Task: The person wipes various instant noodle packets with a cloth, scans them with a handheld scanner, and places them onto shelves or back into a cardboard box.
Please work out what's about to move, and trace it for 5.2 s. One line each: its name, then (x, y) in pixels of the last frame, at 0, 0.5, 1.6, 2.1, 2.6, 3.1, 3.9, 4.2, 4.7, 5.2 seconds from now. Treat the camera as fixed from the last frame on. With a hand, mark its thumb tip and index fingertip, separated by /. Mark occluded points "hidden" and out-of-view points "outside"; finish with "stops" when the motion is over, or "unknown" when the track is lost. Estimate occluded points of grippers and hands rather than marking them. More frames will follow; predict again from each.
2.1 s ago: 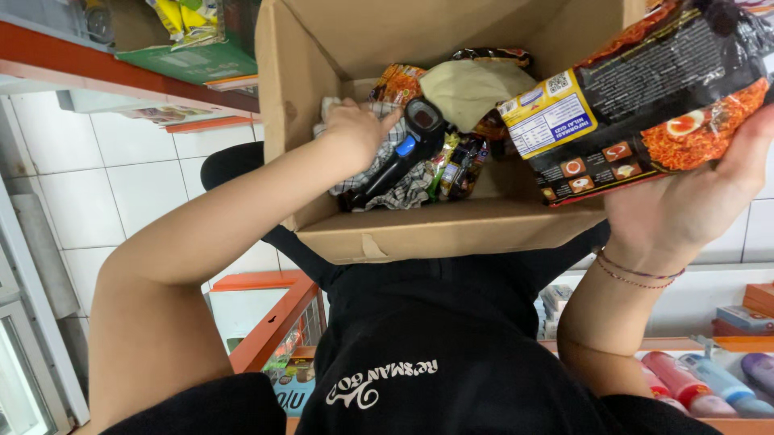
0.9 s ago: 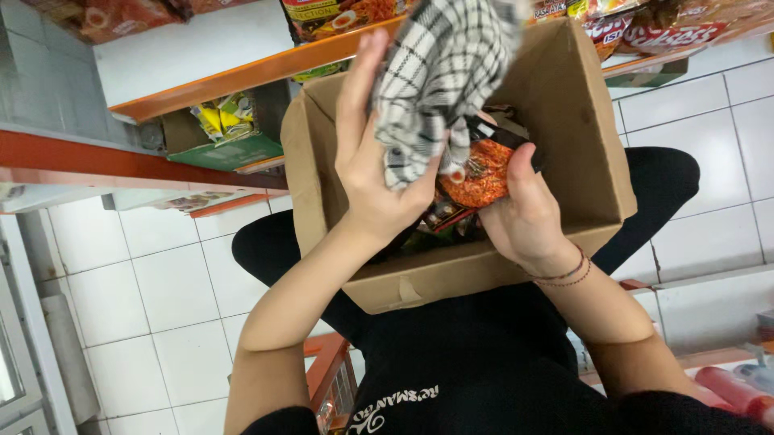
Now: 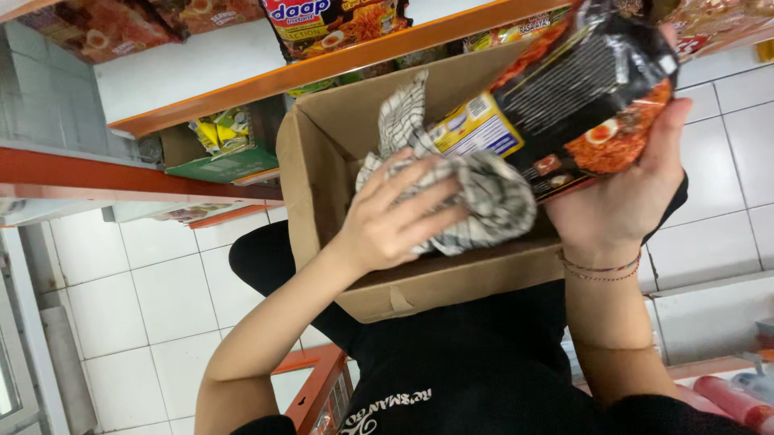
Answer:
black instant noodle packet: (568, 106) (496, 127) (490, 103) (537, 132) (576, 133) (500, 136) (559, 119) (563, 116) (571, 86) (548, 86)
black and white checkered cloth: (453, 187) (391, 133) (500, 158) (426, 180) (357, 171) stops
black handheld barcode scanner: (417, 213) (417, 213) (417, 213) (417, 213) (417, 213) (417, 213) (421, 194) (428, 191) (495, 202) (499, 224)
left hand: (444, 217)/(462, 196) (468, 240)/(434, 169) (522, 208)/(545, 180) (440, 223)/(459, 206) (407, 209)/(401, 178) (465, 168)/(463, 100) (431, 233)/(408, 213) (426, 233)/(404, 193) (491, 261)/(496, 206) (485, 274)/(499, 224)
right hand: (687, 103)/(638, 52) (549, 142)/(537, 96) (608, 144)/(546, 104) (647, 102)/(585, 76) (690, 126)/(621, 92) (592, 205)/(626, 102) (612, 139)/(600, 112) (620, 132)/(600, 110) (624, 96)/(606, 71) (604, 88)/(590, 67)

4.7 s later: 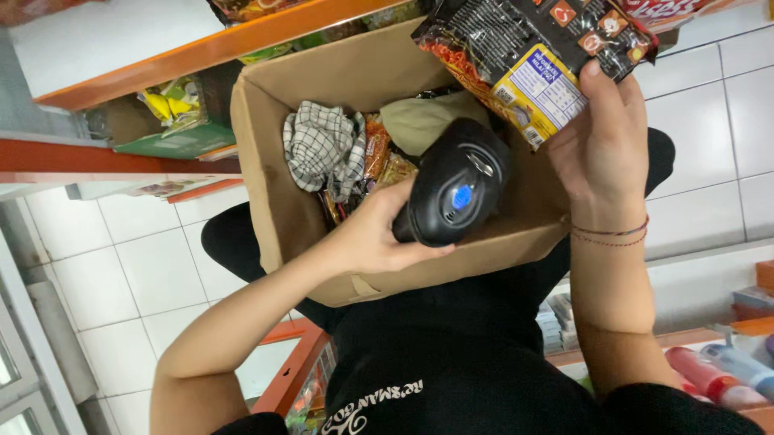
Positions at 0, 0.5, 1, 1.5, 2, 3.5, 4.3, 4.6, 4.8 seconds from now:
black instant noodle packet: (538, 54) (505, 51) (513, 47) (274, 58) (120, 91) (49, 21) (54, 38) (56, 46) (57, 51)
black and white checkered cloth: (324, 147) (324, 147) (324, 147) (324, 147) (324, 147) (324, 147) (349, 141) (363, 101) (416, 109)
black handheld barcode scanner: (453, 187) (454, 209) (411, 194) (361, 229) stops
left hand: (448, 250)/(455, 191) (442, 264)/(458, 211) (388, 208)/(397, 182) (414, 202)/(328, 117) (204, 146)/(126, 88) (131, 56)/(59, 18) (293, 163)/(264, 101) (296, 160)/(291, 120) (343, 193)/(330, 143)
right hand: (595, 66)/(577, 36) (573, 57)/(560, 31) (568, 74)/(574, 31) (438, 187)/(430, 86) (269, 99)/(243, 27) (214, 49)/(188, 32) (352, 94)/(339, 99) (393, 55)/(366, 54) (419, 47)/(385, 44)

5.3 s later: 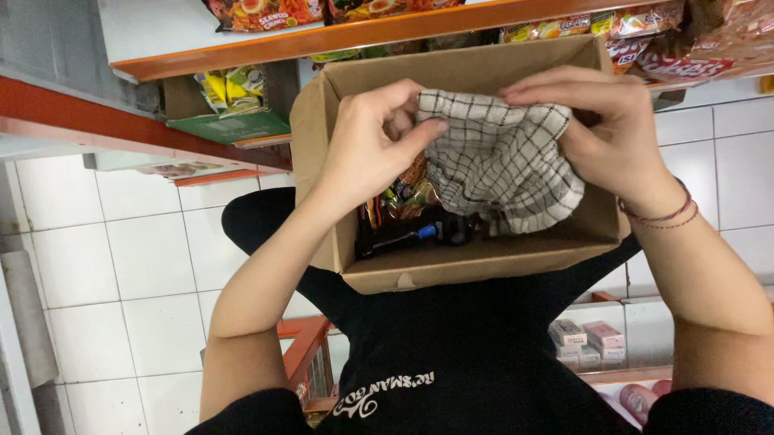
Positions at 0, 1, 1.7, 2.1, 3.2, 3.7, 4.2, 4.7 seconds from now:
black and white checkered cloth: (498, 160) (424, 134) (459, 138) (431, 164) (481, 115) (455, 112) (522, 140) (466, 120)
left hand: (445, 131)/(434, 110) (445, 95)/(442, 105) (444, 146)/(436, 154) (399, 118)/(435, 120) (441, 136)/(423, 74) (484, 139)/(466, 160) (484, 137)/(480, 121) (402, 88)/(382, 27)
right hand: (566, 114)/(518, 100) (505, 132)/(518, 91) (472, 68)/(479, 52) (495, 140)/(495, 109) (494, 122)/(486, 100) (515, 110)/(465, 117) (572, 102)/(472, 105) (533, 126)/(442, 91)

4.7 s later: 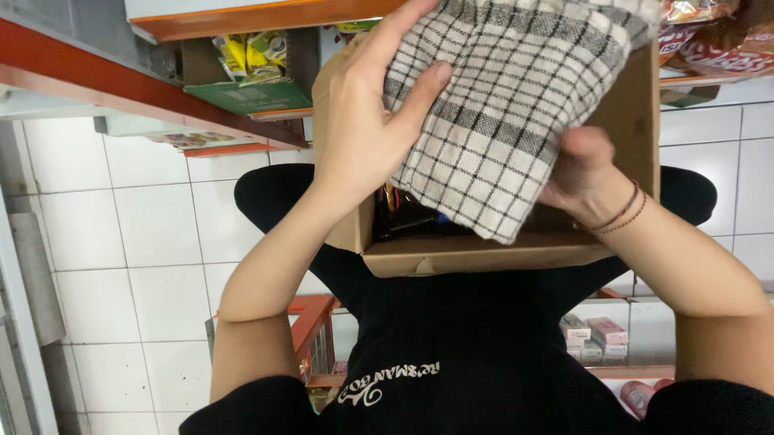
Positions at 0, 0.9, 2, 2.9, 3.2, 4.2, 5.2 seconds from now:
black and white checkered cloth: (508, 109) (356, 89) (402, 106) stops
black handheld barcode scanner: (423, 222) (423, 222) (423, 222) (423, 222) (423, 222) (505, 158) (541, 98)
black instant noodle packet: hidden (527, 138) (529, 155) (593, 129) (634, 130) (664, 150) (625, 153)
pale green cloth: hidden (498, 115) (496, 122) (534, 124) (552, 125) stops
left hand: (440, 70)/(426, 1) (363, 115)/(343, 58) (495, 180)/(491, 181) (551, 70)/(539, 65) (558, 58)/(555, 62) (487, 171)/(468, 156) (492, 187)/(513, 107)
right hand: (579, 121)/(480, 77) (383, 88)/(374, 88) (531, 114)/(544, 113) (639, 155)/(607, 68) (653, 133)/(652, 98) (684, 167)/(711, 136) (673, 173)/(680, 141)

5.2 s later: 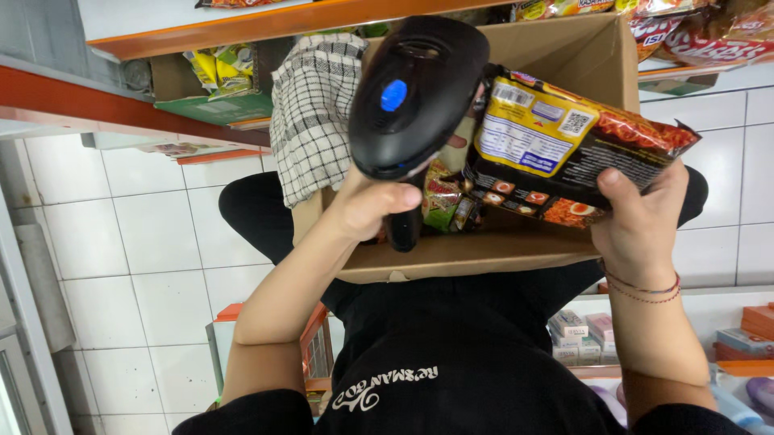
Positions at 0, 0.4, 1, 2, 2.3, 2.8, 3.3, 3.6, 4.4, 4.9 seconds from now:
black handheld barcode scanner: (411, 115) (451, 156) (390, 125) (498, 203) (468, 160) (446, 195) stops
black instant noodle packet: (562, 151) (581, 157) (561, 165) (596, 130) (652, 130) (550, 179) (513, 142) (482, 96) outside outside
left hand: (414, 197)/(439, 111) (422, 239)/(442, 161) (391, 202)/(428, 127) (494, 285)/(500, 238) (460, 221)/(458, 152) (431, 198)/(430, 188) (456, 160)/(468, 130) (444, 161)/(430, 99) outside outside
right hand: (611, 169)/(621, 134) (606, 178)/(618, 138) (606, 180)/(615, 140) (633, 160)/(621, 130) (672, 173)/(724, 150) (572, 209)/(596, 203) (537, 204)/(515, 208) (594, 147)/(630, 45) outside outside

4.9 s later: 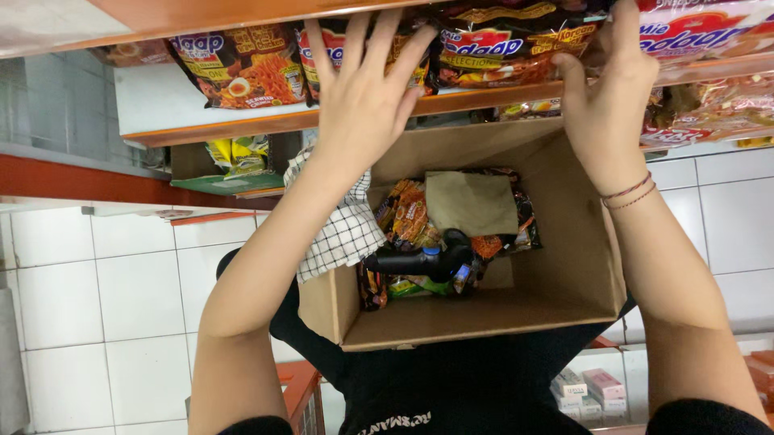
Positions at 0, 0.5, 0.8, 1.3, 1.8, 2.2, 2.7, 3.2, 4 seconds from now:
black instant noodle packet: (514, 48) (504, 54) (494, 64) hidden hidden hidden hidden hidden hidden
black instant noodle packet: (409, 211) (409, 211) (409, 211) (396, 203) (387, 197) (392, 233) (430, 212) (604, 230) (647, 262)
pale green cloth: (472, 203) (472, 203) (472, 203) (472, 203) (472, 203) (472, 203) (472, 203) (464, 198) (456, 192)
left hand: (405, 85)/(432, 30) (435, 68)/(457, 33) (417, 83)/(450, 39) (429, 227)/(432, 217) (397, 239)/(395, 227) (392, 231)/(386, 226) (403, 238)/(395, 235) (516, 237)/(498, 228) (451, 245)/(483, 211)
right hand: (562, 54)/(602, 4) (546, 75)/(559, 37) (534, 93)/(539, 58) (504, 221)/(508, 202) (497, 237)/(492, 221) (493, 232)/(488, 217) (478, 214)/(471, 202) (617, 231)/(609, 195) (704, 266)/(677, 224)

